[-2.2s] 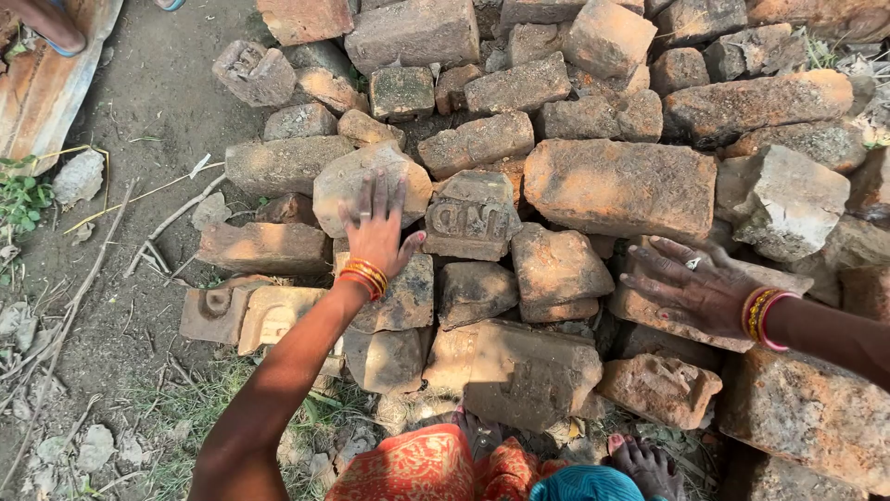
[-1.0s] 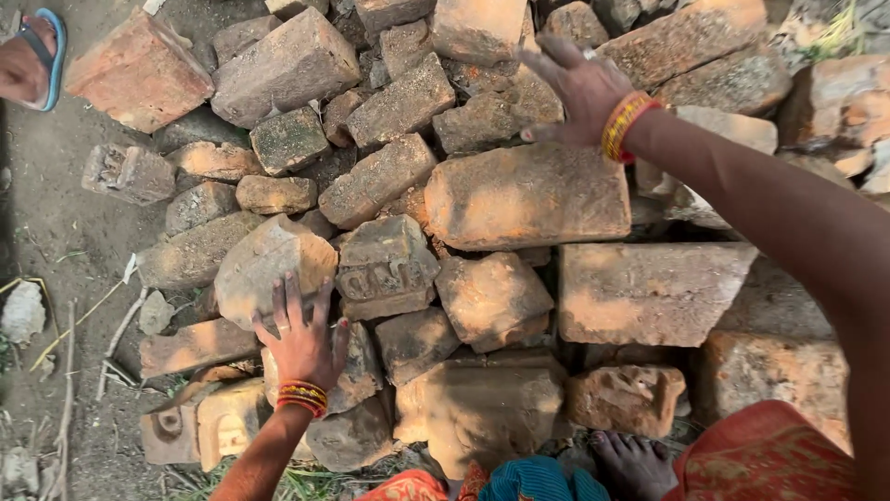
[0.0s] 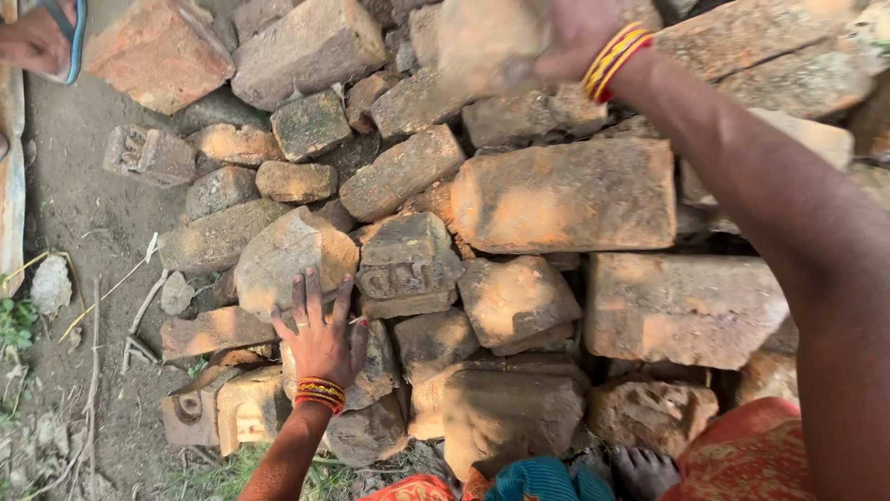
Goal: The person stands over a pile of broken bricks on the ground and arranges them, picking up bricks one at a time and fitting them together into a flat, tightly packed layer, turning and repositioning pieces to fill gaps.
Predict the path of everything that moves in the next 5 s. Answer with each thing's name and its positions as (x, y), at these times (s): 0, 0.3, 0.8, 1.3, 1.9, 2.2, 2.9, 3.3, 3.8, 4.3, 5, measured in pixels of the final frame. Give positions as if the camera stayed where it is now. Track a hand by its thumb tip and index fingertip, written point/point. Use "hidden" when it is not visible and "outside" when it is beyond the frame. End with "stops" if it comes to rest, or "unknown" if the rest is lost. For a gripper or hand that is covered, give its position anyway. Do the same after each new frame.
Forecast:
tan rectangular half brick: (489, 42) (462, 125) (467, 118) (467, 118) (467, 118) (467, 118) (467, 118) (519, 224) (503, 178) (504, 155) (504, 155)
large long orange-brown brick: (563, 195) (563, 195) (563, 195) (545, 207) (549, 204) (556, 203) (550, 20) (560, 40) (560, 40) (560, 40) hidden
whitish mortar-covered brick chunk: (786, 150) (786, 150) (786, 150) (786, 150) (786, 150) (786, 150) (786, 150) (786, 150) (786, 150) (786, 150) (679, 154)
right hand: (500, 84)/outside (499, 146)/(457, 92) (612, 116)/(614, 72) (576, 280)/(526, 175) (563, 269)/(495, 184) (572, 275)/(503, 192) (571, 83)/(531, 16) (527, 270)/(480, 196) (521, 216)/(490, 137) (653, 192)/(630, 66) (683, 227)/(649, 106)

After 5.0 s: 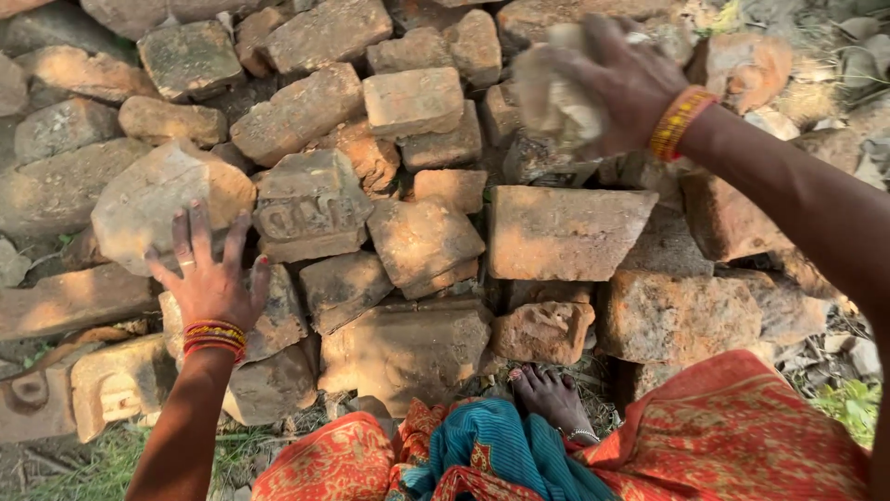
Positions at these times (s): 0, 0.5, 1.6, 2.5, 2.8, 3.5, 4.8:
whitish mortar-covered brick chunk: (563, 95) (537, 96) stops
thick reddish-brown brick: (751, 206) (751, 206) (751, 206) (757, 182) (764, 185) hidden (651, 101)
left hand: (264, 264)/(245, 217) (262, 261)/(241, 212) (257, 252)/(237, 215) (259, 256)/(239, 216) (257, 253)/(237, 210) (269, 252)/(249, 203) (275, 243)/(253, 201)
right hand: (569, 162)/(537, 46) (568, 309)/(516, 216) (552, 279)/(530, 200) (803, 130)/(800, 146) (792, 168)/(827, 124) unknown

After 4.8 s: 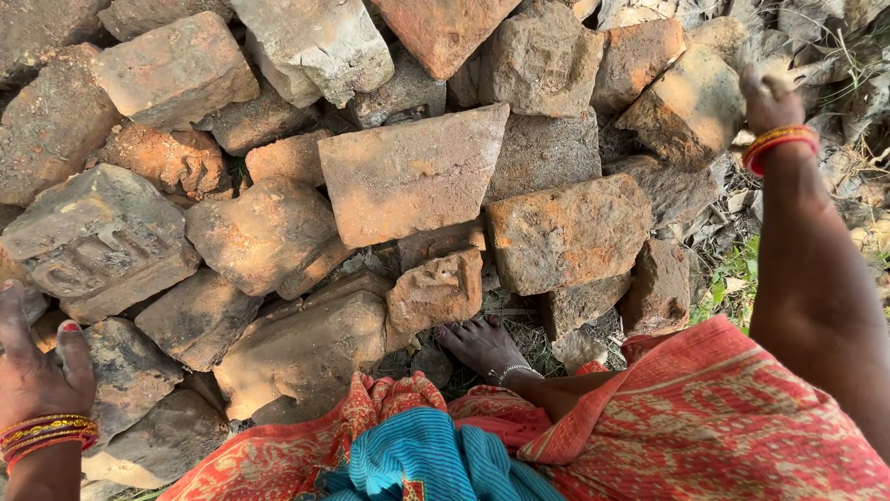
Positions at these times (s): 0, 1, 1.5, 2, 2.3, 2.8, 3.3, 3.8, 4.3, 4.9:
olive-brown angular brick chunk: (688, 106) (710, 99) (688, 87) stops
orange and grey speckled brick: (569, 232) (569, 232) (569, 232) (573, 226) (569, 222) (571, 203) stops
small orange stamped brick fragment: (435, 291) (435, 291) (435, 291) (435, 291) (435, 291) (435, 291) (429, 299) (239, 148) (253, 132) (253, 132)
right hand: (739, 80)/(751, 76) (717, 103)/(819, 26) (690, 141)/(716, 112) (582, 291)/(533, 196) (586, 283)/(529, 211) (517, 312)/(468, 261) (452, 329)/(397, 286) (316, 188)/(198, 141) (430, 243)/(337, 169) (449, 247)/(353, 186)

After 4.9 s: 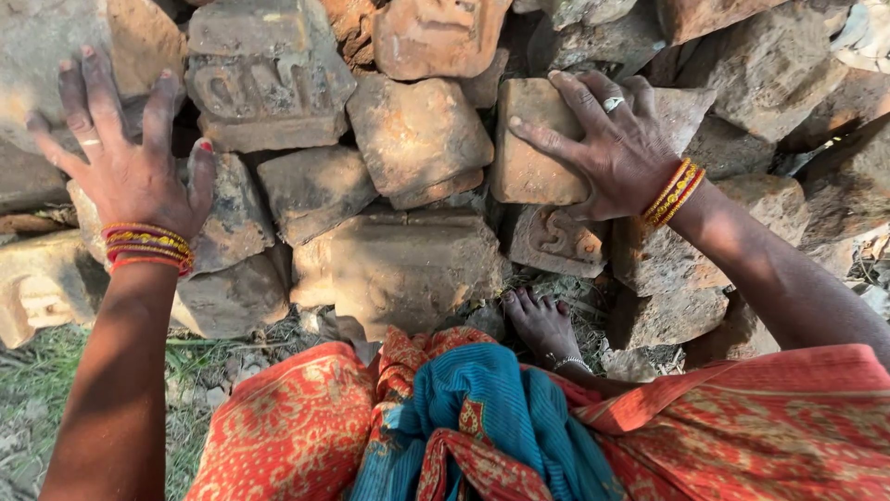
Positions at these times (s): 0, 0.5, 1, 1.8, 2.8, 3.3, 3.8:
thick reddish-brown brick: (716, 14) (716, 14) (716, 14) (716, 14) (716, 14) outside (871, 64)
flat grey-brown stamped brick: (413, 271) (409, 289) (396, 280) (443, 259) (464, 257) stops
left hand: (205, 160)/(173, 96) (382, 345)/(393, 245) (367, 329)/(412, 271) (350, 257)/(321, 184) (304, 210)/(295, 157) (302, 206)/(286, 158) (298, 211)/(277, 164)
right hand: (570, 226)/(517, 127) (472, 304)/(419, 279) (451, 321)/(397, 261) (509, 296)/(486, 248) unknown

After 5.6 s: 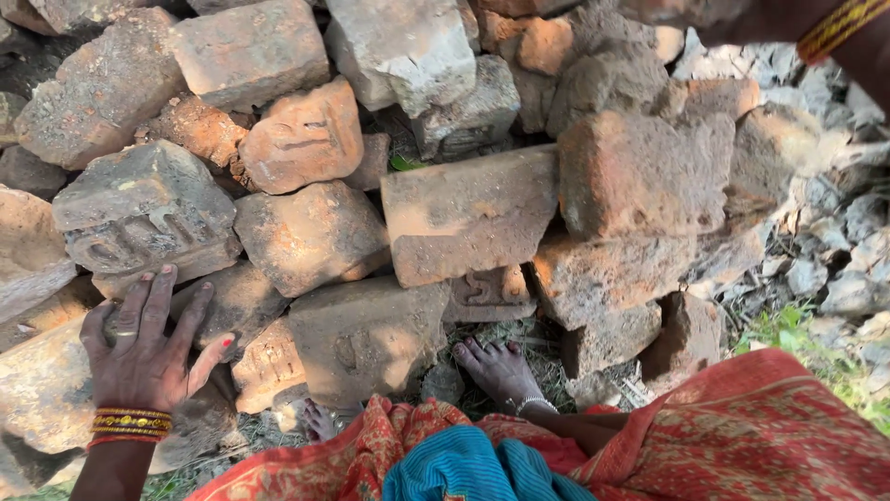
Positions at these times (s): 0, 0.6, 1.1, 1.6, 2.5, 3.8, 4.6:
tan rectangular half brick: (250, 53) (250, 53) (270, 39) (238, 9) (231, 36) (267, 43) (285, 71)
whitish mortar-covered brick chunk: (403, 50) (403, 50) (403, 50) (403, 50) (380, 56) (414, 31) (423, 26)
orange-grey brick with round hollow: (667, 11) (599, 29) (563, 27) stops
left hand: (225, 339)/(200, 290) (257, 191)/(240, 97) (290, 103)/(268, 11) (257, 2)/(185, 6) (310, 111)/(226, 3) (300, 104)/outside (169, 123)/(114, 53)
right hand: (693, 41)/(683, 14) (548, 114)/(537, 28) (545, 102)/(525, 50) (541, 104)/(524, 55) (420, 132)/(323, 28) (416, 122)/(352, 9) (400, 115)/(342, 3)

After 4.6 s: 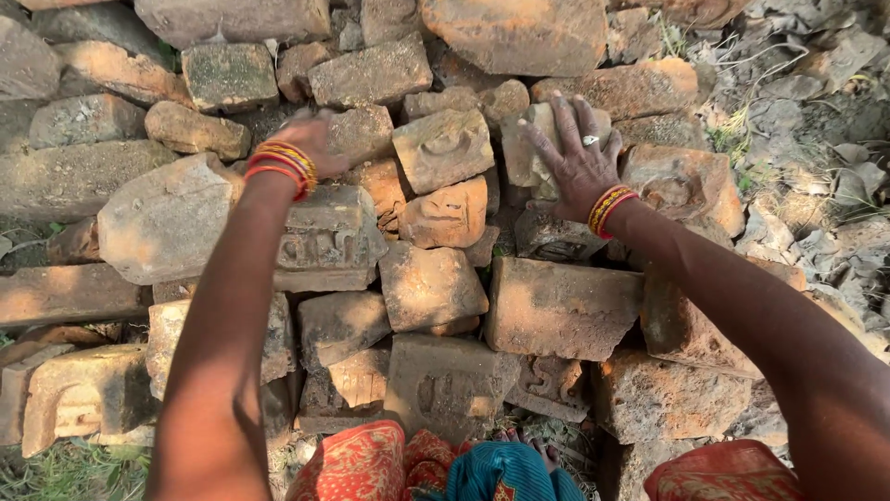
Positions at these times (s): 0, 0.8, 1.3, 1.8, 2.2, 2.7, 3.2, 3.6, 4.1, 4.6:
tan rectangular half brick: (442, 147) (442, 147) (442, 147) (442, 147) (442, 147) (442, 147) (442, 147) (442, 147) (484, 160) (481, 160)
whitish mortar-covered brick chunk: (552, 146) (552, 146) (552, 146) (552, 146) (552, 146) (552, 146) (552, 146) (552, 146) (561, 151) (562, 169)
small orange stamped brick fragment: (444, 213) (444, 213) (444, 213) (444, 213) (446, 221) (463, 223) (459, 227) (488, 225) (501, 223) (501, 223)
grey half brick stamped IND: (327, 237) (328, 235) (335, 186) (345, 188) stops
left hand: (348, 164)/(331, 103) (348, 277)/(327, 178) (368, 241)/(364, 190) (432, 312)/(437, 240) (442, 334)/(426, 242) (438, 339)/(433, 244) (430, 338)/(431, 250) (446, 334)/(438, 252) (485, 210)/(496, 120) (493, 187)/(489, 117)
right hand: (530, 213)/(522, 124) (539, 217)/(528, 130) (537, 218)/(523, 129) (501, 229)/(481, 157) (456, 245)/(458, 177) (480, 265)/(486, 203) (487, 265)/(431, 220) (514, 262)/(487, 209) (570, 222)/(560, 102) (580, 226)/(553, 121)

